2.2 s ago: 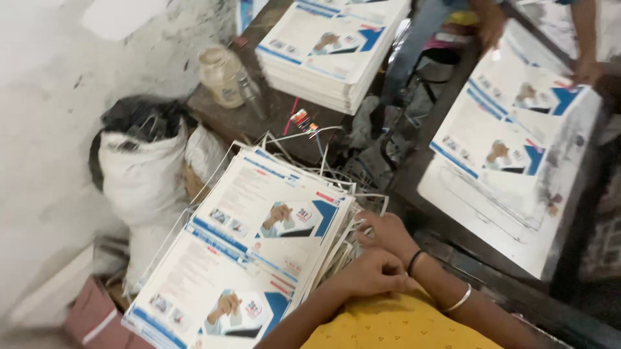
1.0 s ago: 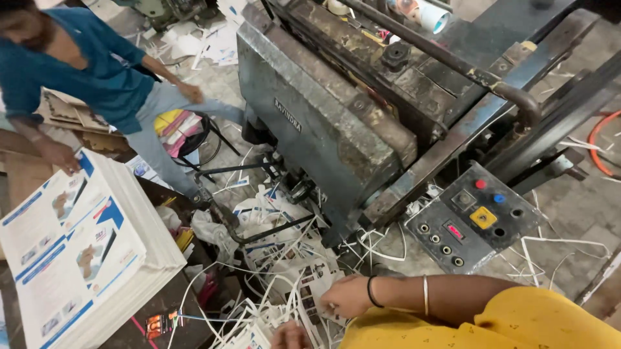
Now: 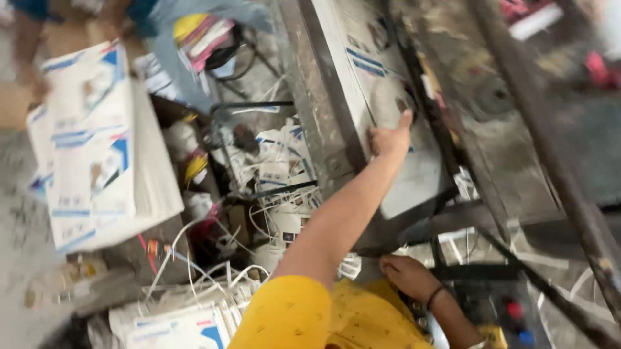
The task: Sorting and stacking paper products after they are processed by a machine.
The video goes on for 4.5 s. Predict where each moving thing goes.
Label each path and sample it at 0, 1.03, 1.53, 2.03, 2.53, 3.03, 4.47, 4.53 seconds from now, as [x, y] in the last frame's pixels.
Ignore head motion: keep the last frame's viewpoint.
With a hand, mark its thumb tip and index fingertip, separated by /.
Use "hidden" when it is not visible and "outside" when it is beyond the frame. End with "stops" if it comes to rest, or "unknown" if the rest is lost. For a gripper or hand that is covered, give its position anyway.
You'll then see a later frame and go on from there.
blue and white printed sheet: [380, 82] outside outside [192, 336] [192, 336] [192, 336] hidden hidden
blue and white printed sheet: [89, 141] hidden hidden hidden hidden [340, 100] outside outside
left hand: [409, 114]/[374, 133] outside outside unknown
right hand: [385, 268]/[387, 272] [252, 264]/[248, 258] [260, 283]/[246, 280] [344, 287]/[346, 265] [372, 262]/[378, 252] [400, 222]/[394, 222] [304, 304]/[289, 278] [324, 310]/[315, 277]

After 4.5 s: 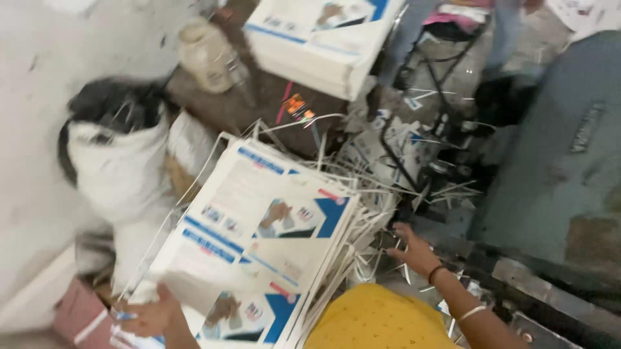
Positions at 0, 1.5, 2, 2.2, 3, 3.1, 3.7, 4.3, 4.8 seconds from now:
blue and white printed sheet: [247, 257] [274, 206] hidden hidden hidden hidden hidden hidden hidden
blue and white printed sheet: hidden [440, 152] [350, 161] [347, 131] [291, 230] [301, 215] [330, 156] [330, 156] hidden
blue and white printed sheet: [320, 19] [320, 19] hidden hidden hidden hidden [607, 133] [410, 176] [324, 199]
left hand: [163, 278]/[120, 305] [377, 154]/[371, 149] [190, 268]/[186, 255] [216, 229]/[204, 217] [197, 260]/[171, 246] [240, 220]/[214, 209] [549, 170]/[514, 162] [303, 172]/[295, 168] [224, 251]/[208, 248]
right hand: [388, 249]/[395, 222] [489, 256]/[466, 257] [490, 113]/[467, 119] [497, 79]/[478, 79] [355, 215]/[351, 224] [378, 209]/[368, 217] [459, 236]/[447, 233] [459, 191]/[439, 197] [404, 169]/[405, 159]

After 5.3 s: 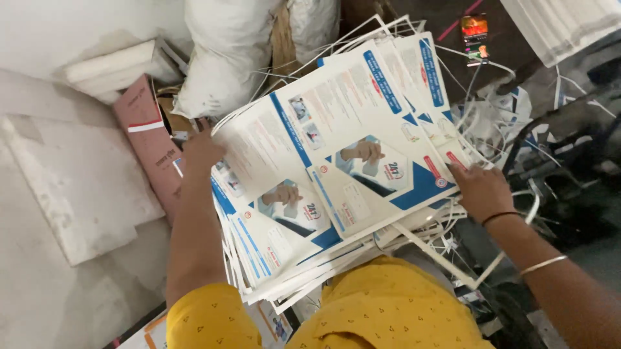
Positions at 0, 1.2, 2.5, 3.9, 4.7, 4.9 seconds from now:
blue and white printed sheet: [325, 160] [424, 156] hidden hidden hidden hidden
blue and white printed sheet: hidden outside [303, 172] [317, 170] [328, 158] [328, 158]
left hand: [225, 150]/[205, 121] [593, 246]/[594, 228] [220, 198]/[188, 200] [316, 111]/[291, 86] [309, 110]/[284, 97] [310, 107]/[284, 96]
right hand: [460, 206]/[455, 170] [501, 308]/[495, 295] [447, 131]/[465, 117] [394, 217]/[415, 215] [382, 184]/[412, 159] [407, 220]/[431, 201]

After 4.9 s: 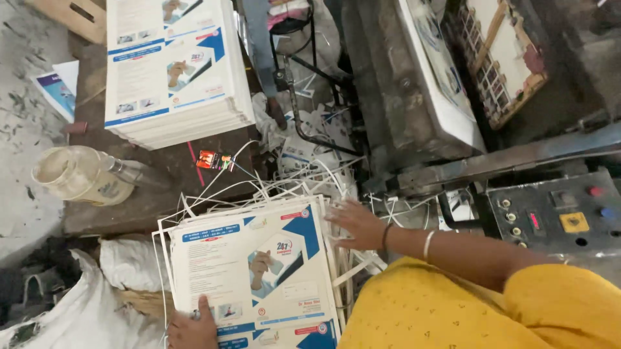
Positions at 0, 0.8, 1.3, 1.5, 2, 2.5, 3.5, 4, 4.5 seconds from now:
blue and white printed sheet: [437, 53] [490, 16] [504, 6] [509, 3] [385, 129] [260, 321] [301, 218] stops
blue and white printed sheet: [165, 47] [165, 47] [165, 47] [165, 47] [165, 47] hidden hidden hidden [414, 70]
left hand: [205, 298]/[183, 322] [263, 187]/[229, 182] [535, 54]/[508, 42] [463, 82]/[445, 78] [284, 201]/[279, 200] outside unknown
right hand: [338, 246]/[326, 218] [434, 198]/[432, 194] [459, 170]/[457, 171] [457, 177]/[454, 181] [438, 183]/[420, 201] [323, 216]/[312, 214] [425, 183]/[416, 187] [442, 186]/[433, 191] [458, 178]/[440, 190]

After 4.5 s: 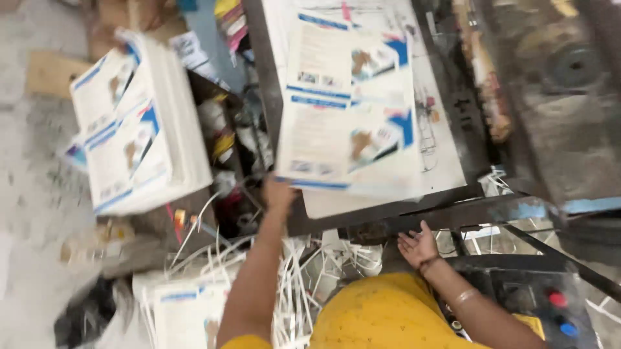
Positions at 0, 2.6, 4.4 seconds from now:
blue and white printed sheet: [349, 105] [261, 311] [272, 281]
left hand: [293, 177]/[287, 171] [221, 329]/[210, 314] [260, 240]/[241, 231]
right hand: [420, 222]/[407, 230] [323, 332]/[342, 317] [421, 237]/[421, 231]

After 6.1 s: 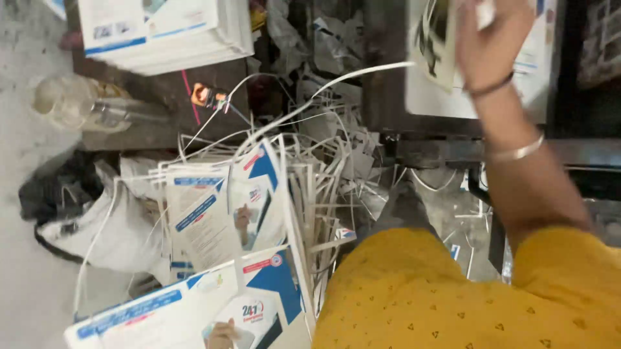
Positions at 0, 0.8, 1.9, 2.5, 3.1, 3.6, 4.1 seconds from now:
blue and white printed sheet: hidden [242, 288] [268, 210] hidden hidden hidden hidden
small blue and white brochure: [437, 41] [189, 226] [201, 211] stops
blue and white printed sheet: [150, 21] hidden outside [318, 206] [268, 247] stops
right hand: [484, 29]/[483, 29] [288, 239]/[277, 221] [473, 194]/[474, 184] [422, 135]/[409, 141] [321, 145]/[309, 112] [332, 133]/[329, 117] [408, 163]/[420, 159]

